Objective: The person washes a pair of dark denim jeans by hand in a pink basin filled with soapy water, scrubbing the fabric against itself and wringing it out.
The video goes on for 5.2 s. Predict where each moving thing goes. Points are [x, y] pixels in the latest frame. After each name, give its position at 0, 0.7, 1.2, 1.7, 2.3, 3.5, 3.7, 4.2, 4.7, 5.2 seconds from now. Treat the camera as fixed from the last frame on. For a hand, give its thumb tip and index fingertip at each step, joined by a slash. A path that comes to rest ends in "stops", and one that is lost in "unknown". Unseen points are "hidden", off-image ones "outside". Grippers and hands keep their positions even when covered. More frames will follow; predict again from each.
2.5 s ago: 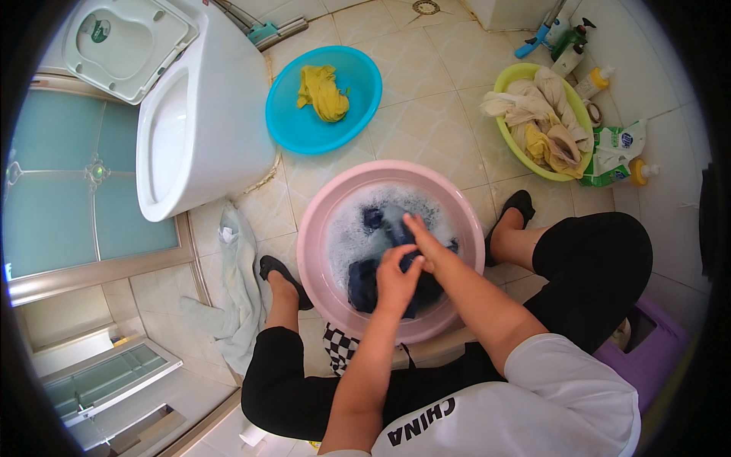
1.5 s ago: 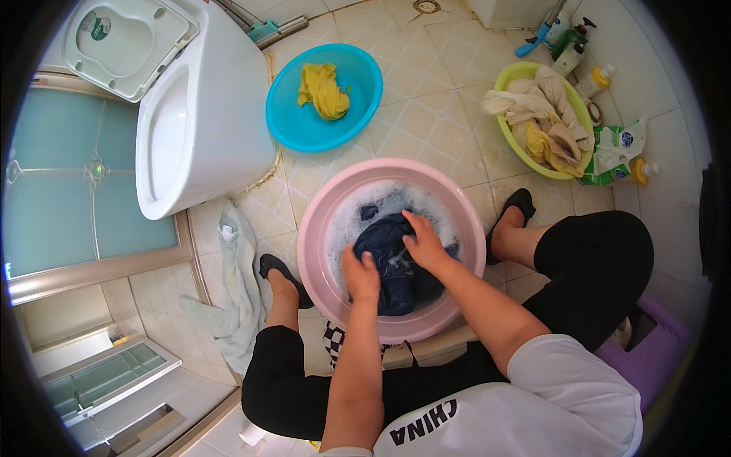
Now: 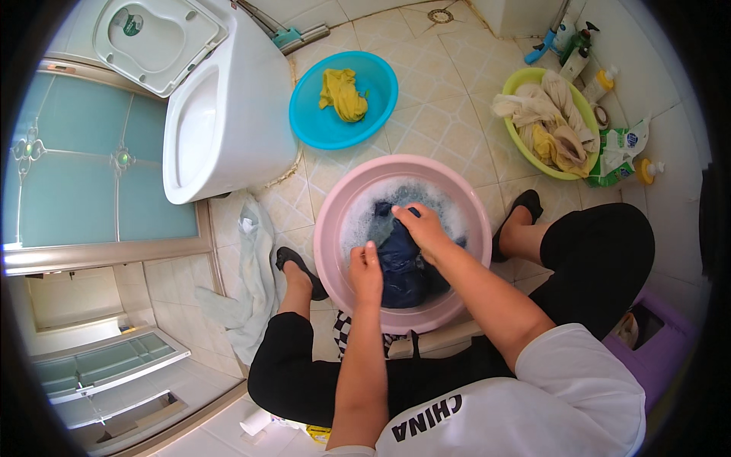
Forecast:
dark blue denim jeans: [402, 260] [401, 272] [401, 250] [391, 271] [394, 262] [401, 249] [409, 252] [409, 253] [416, 245] [408, 256]
left hand: [368, 244]/[370, 252] [404, 274]/[363, 236] [385, 266]/[372, 251] [355, 284]/[354, 263] [360, 261]/[352, 255] [432, 256]/[412, 248] [420, 246]/[405, 252] [399, 261]/[380, 235] [432, 265]/[423, 250] [427, 262]/[413, 257]
right hand: [395, 210]/[399, 219] [398, 258]/[399, 237] [391, 239]/[381, 217] [431, 281]/[417, 249] [414, 227]/[419, 219] [406, 218]/[398, 230] [409, 226]/[404, 231] [420, 247]/[420, 215] [426, 209]/[416, 222] [396, 228]/[396, 239]

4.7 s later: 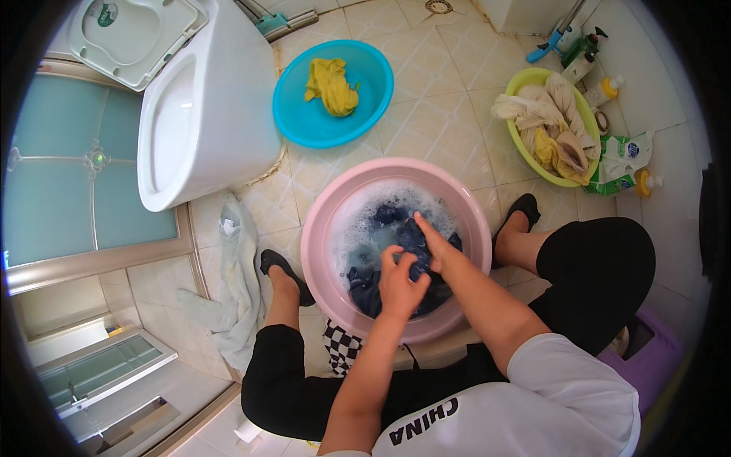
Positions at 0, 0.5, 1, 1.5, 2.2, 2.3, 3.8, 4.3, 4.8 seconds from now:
dark blue denim jeans: [405, 254] [399, 269] [384, 266] [395, 272] [392, 268] [392, 268] [397, 260] [381, 262] [398, 260]
left hand: [423, 275]/[413, 260] [420, 276]/[405, 271] [349, 261]/[344, 260] [375, 262]/[365, 248] [395, 265]/[382, 265] [390, 262]/[378, 263] [413, 268]/[398, 265] [348, 264]/[344, 258] [380, 275]/[378, 260]
right hand: [416, 214]/[404, 228] [385, 237]/[385, 249] [393, 226]/[399, 223] [402, 246]/[407, 231] [380, 236]/[380, 238] [381, 237]/[383, 237] [386, 231]/[384, 234] [393, 234]/[404, 219] [414, 256]/[412, 236]

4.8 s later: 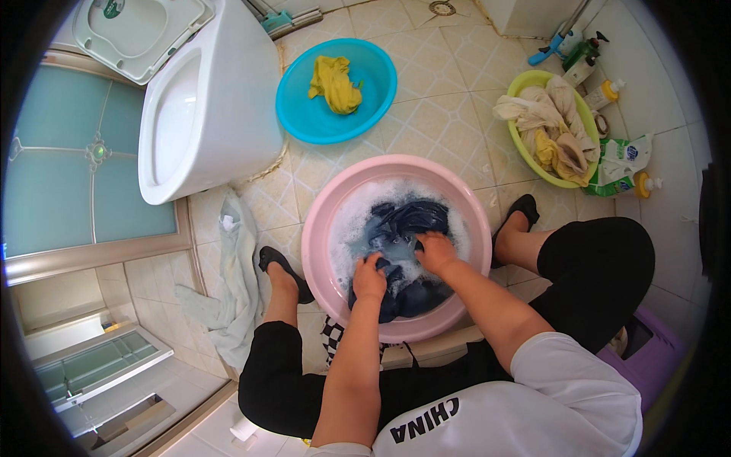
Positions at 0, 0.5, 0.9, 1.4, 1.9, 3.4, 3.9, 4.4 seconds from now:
dark blue denim jeans: [402, 257] [417, 251] [402, 244] [403, 252] [415, 247] [399, 248] [395, 257] [400, 261]
left hand: [384, 271]/[382, 257] [448, 279]/[434, 280] [404, 241]/[393, 245] [391, 272]/[377, 249] [434, 277]/[428, 258] [400, 255]/[396, 249] [357, 255]/[354, 261] [379, 270]/[362, 252]
right hand: [418, 253]/[417, 234] [417, 208]/[405, 227] [404, 229]/[405, 226] [414, 257]/[410, 230] [410, 217]/[401, 225] [397, 243]/[404, 245] [413, 213]/[415, 209] [412, 255]/[412, 227]

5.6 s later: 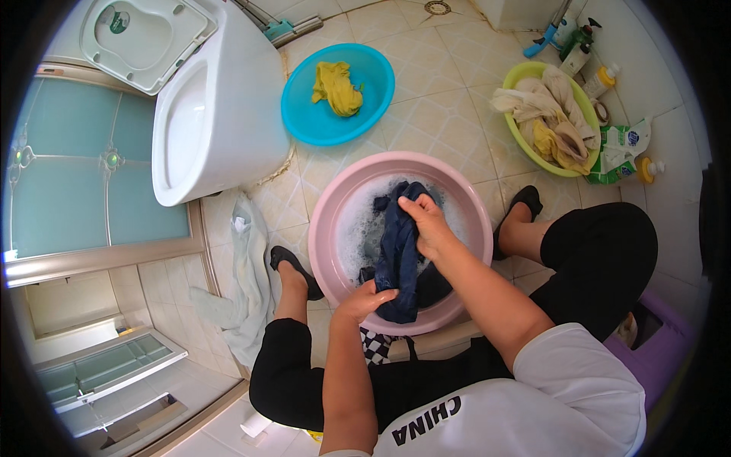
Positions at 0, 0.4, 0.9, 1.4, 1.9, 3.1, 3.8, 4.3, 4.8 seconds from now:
dark blue denim jeans: [399, 251] [391, 250] [375, 257] [387, 249] [388, 244] [391, 266] [381, 282] [385, 255] [379, 268]
left hand: [393, 288]/[397, 279] [339, 260]/[343, 260] [295, 267]/[314, 256] [365, 273]/[370, 244] [366, 269]/[355, 243] [360, 293]/[342, 299] [308, 287]/[308, 294] [307, 268]/[308, 278] [377, 286]/[375, 276]
right hand: [401, 200]/[414, 207] [419, 207]/[429, 202] [424, 226]/[428, 215] [375, 281]/[366, 253] [397, 241]/[376, 244] [429, 266]/[407, 250] [423, 289]/[412, 266] [422, 221]/[439, 224] [384, 293]/[411, 279]

